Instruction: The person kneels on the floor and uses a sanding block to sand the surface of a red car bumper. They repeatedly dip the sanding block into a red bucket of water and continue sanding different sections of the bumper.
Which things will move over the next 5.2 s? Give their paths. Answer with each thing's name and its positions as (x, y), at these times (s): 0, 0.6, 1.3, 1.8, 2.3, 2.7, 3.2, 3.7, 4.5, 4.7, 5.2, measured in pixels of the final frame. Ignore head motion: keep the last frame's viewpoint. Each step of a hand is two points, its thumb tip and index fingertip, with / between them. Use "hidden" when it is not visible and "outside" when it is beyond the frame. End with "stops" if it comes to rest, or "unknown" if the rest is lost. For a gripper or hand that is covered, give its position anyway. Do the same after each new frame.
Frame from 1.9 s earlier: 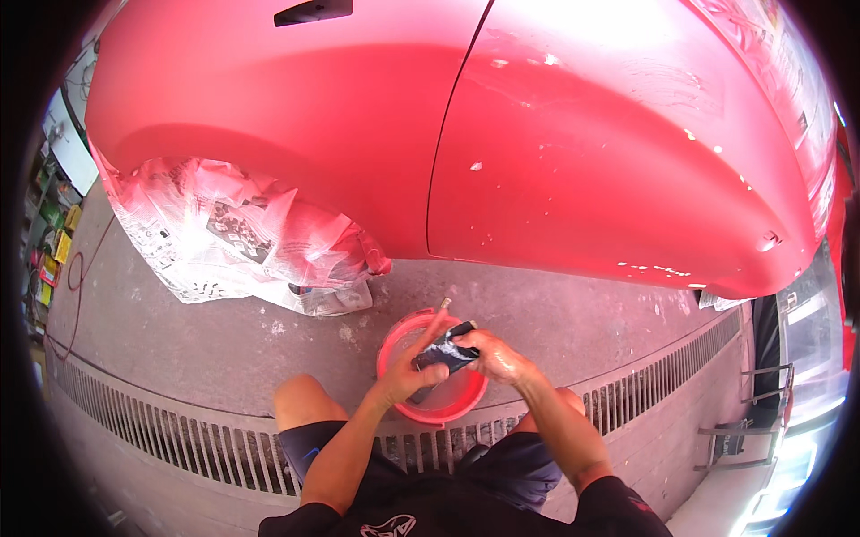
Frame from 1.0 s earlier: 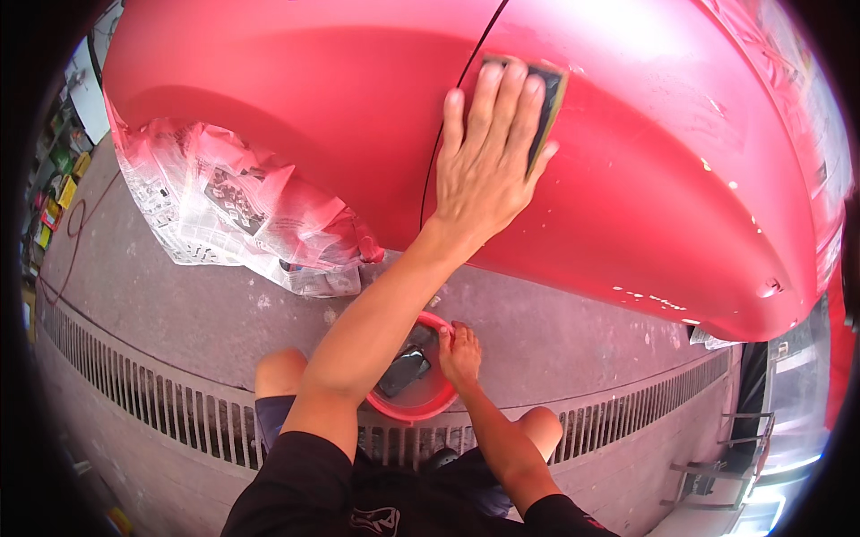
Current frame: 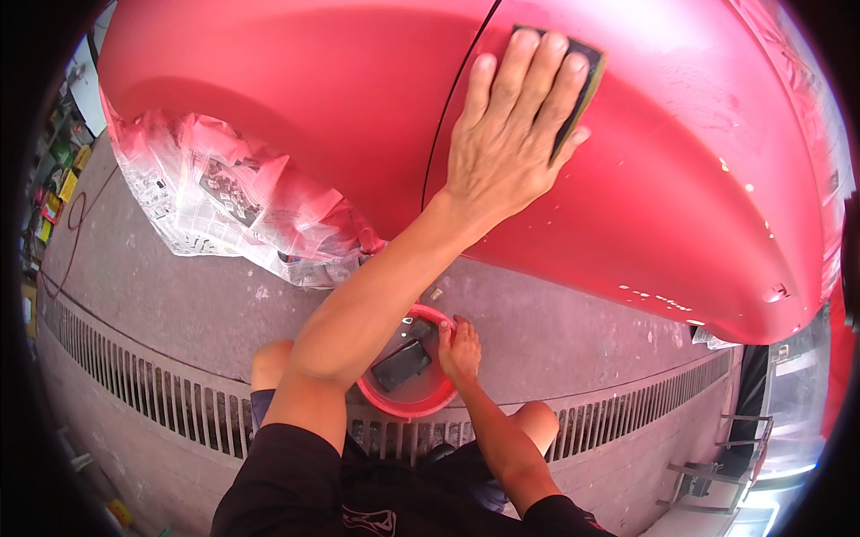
black and olive sandpaper sheet: (554, 85) (550, 80) (518, 101) (568, 89) (578, 100) (547, 94) (547, 82) (551, 83) (543, 89) (534, 87) (408, 333)
left hand: (574, 136)/(568, 61) (575, 132)/(551, 54) (557, 136)/(529, 60) (571, 138)/(587, 66) (573, 144)/(585, 75) (552, 142)/(564, 73) (552, 132)/(550, 57) (557, 131)/(566, 63) (555, 136)/(565, 66) (552, 134)/(565, 65) (408, 328)/(421, 293)

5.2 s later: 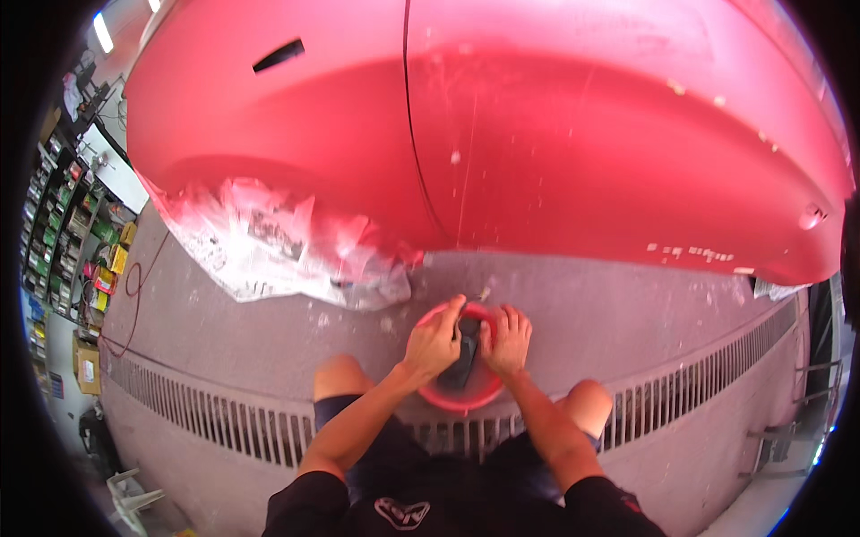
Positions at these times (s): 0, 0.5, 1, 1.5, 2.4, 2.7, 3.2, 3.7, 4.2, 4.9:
black and olive sandpaper sheet: (457, 329) (472, 344) (467, 355) (492, 349) (481, 341) (475, 338) (480, 327) (487, 333) (485, 341) (476, 333)
left hand: (457, 325)/(463, 291) (446, 358)/(451, 343) (447, 351)/(451, 336) (452, 351)/(448, 347) (466, 329)/(475, 329) (450, 329)/(463, 326) (453, 328)/(464, 315) (468, 355)/(475, 326) (468, 374)/(475, 323) (464, 337)/(462, 329)
right hand: (488, 325)/(498, 309) (482, 342)/(489, 338) (477, 354)/(478, 350) (504, 344)/(500, 334) (496, 319)/(490, 328) (486, 337)/(485, 322) (489, 342)/(488, 326) (508, 337)/(500, 332) (505, 338)/(494, 334) (491, 331)/(488, 327)

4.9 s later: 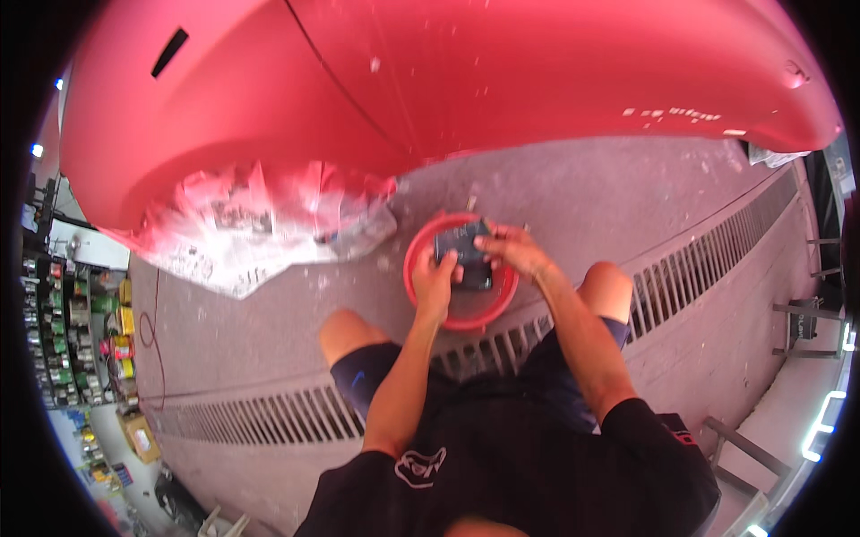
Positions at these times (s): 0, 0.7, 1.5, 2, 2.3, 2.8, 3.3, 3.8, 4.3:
black and olive sandpaper sheet: (462, 244) (464, 140) outside outside outside outside outside (388, 14) outside
left hand: (452, 252)/(448, 245) (441, 181)/(480, 115) outside outside outside outside outside (428, 34)/outside outside
right hand: (477, 237)/(473, 235) (465, 238)/(481, 215) (458, 240)/(475, 220) (457, 242)/(474, 222) (459, 241)/(476, 220) (458, 238)/(476, 220) (461, 240)/(478, 220) (471, 239)/(487, 216) (472, 239)/(488, 214)

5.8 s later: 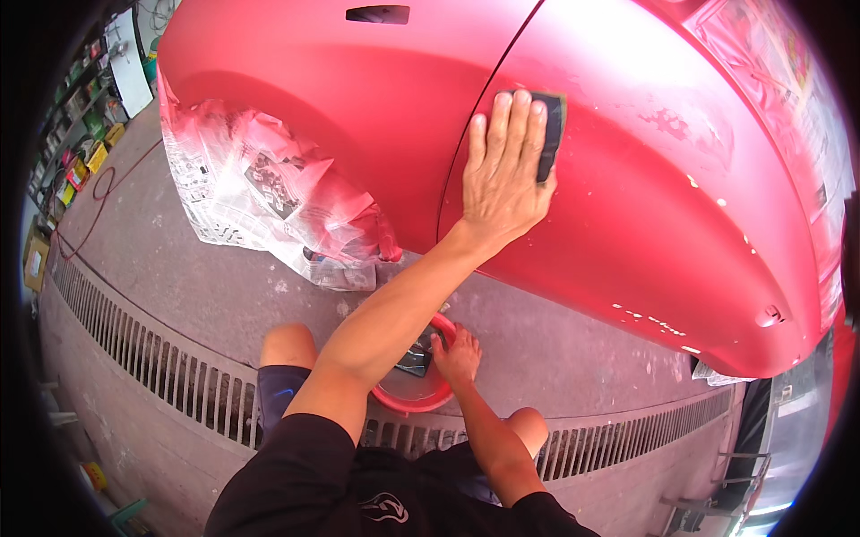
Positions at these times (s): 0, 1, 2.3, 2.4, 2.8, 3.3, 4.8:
black and olive sandpaper sheet: (539, 134) (542, 126) (543, 124) (542, 126) (541, 131) (533, 123) (408, 332)
left hand: (550, 159)/(540, 98) (557, 165)/(540, 96) (556, 163)/(537, 94) (559, 164)/(539, 95) (547, 167)/(535, 99) (552, 166)/(536, 97) (399, 334)/(400, 325)

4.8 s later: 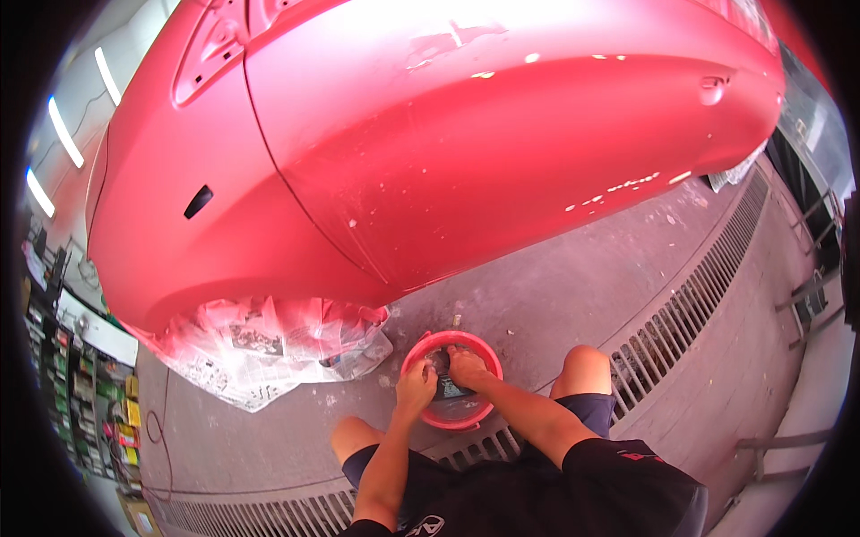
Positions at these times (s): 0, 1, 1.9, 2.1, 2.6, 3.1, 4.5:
black and olive sandpaper sheet: (443, 360) (518, 261) (473, 101) (505, 86) (472, 93) (463, 102) (477, 110)
left hand: (431, 368)/(428, 361) (438, 377)/(435, 377) (442, 380)/(436, 380) stops
right hand: (454, 364)/(452, 354) (517, 265)/(518, 250) (431, 128)/(458, 76) (452, 115)/(481, 65) (436, 123)/(464, 69) (440, 128)/(464, 72) (446, 135)/(468, 82)

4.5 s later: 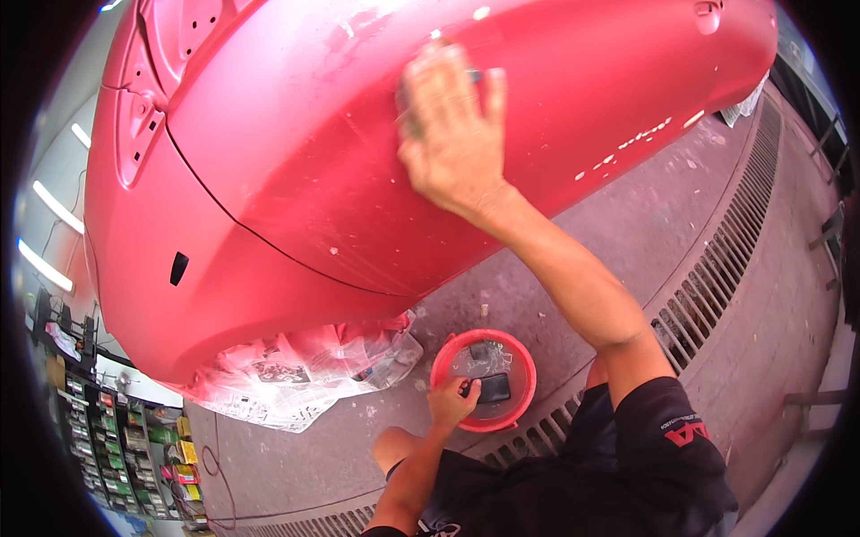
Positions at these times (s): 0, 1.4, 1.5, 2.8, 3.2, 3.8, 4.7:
black and olive sandpaper sheet: (434, 94) (450, 62) (409, 93) (513, 27) (449, 62) (505, 103) (455, 57)
left hand: (477, 382)/(469, 381) (479, 383)/(468, 381) (478, 382)/(468, 381) (478, 383)/(468, 381) (477, 381)/(467, 380) (449, 262)/(416, 220) (426, 98)/(473, 29)
right hand: (408, 132)/(413, 65) (398, 116)/(415, 45) (400, 125)/(410, 56) (463, 76)/(480, 7) (448, 93)/(452, 27) (508, 114)/(487, 92) (512, 62)/(515, 8)

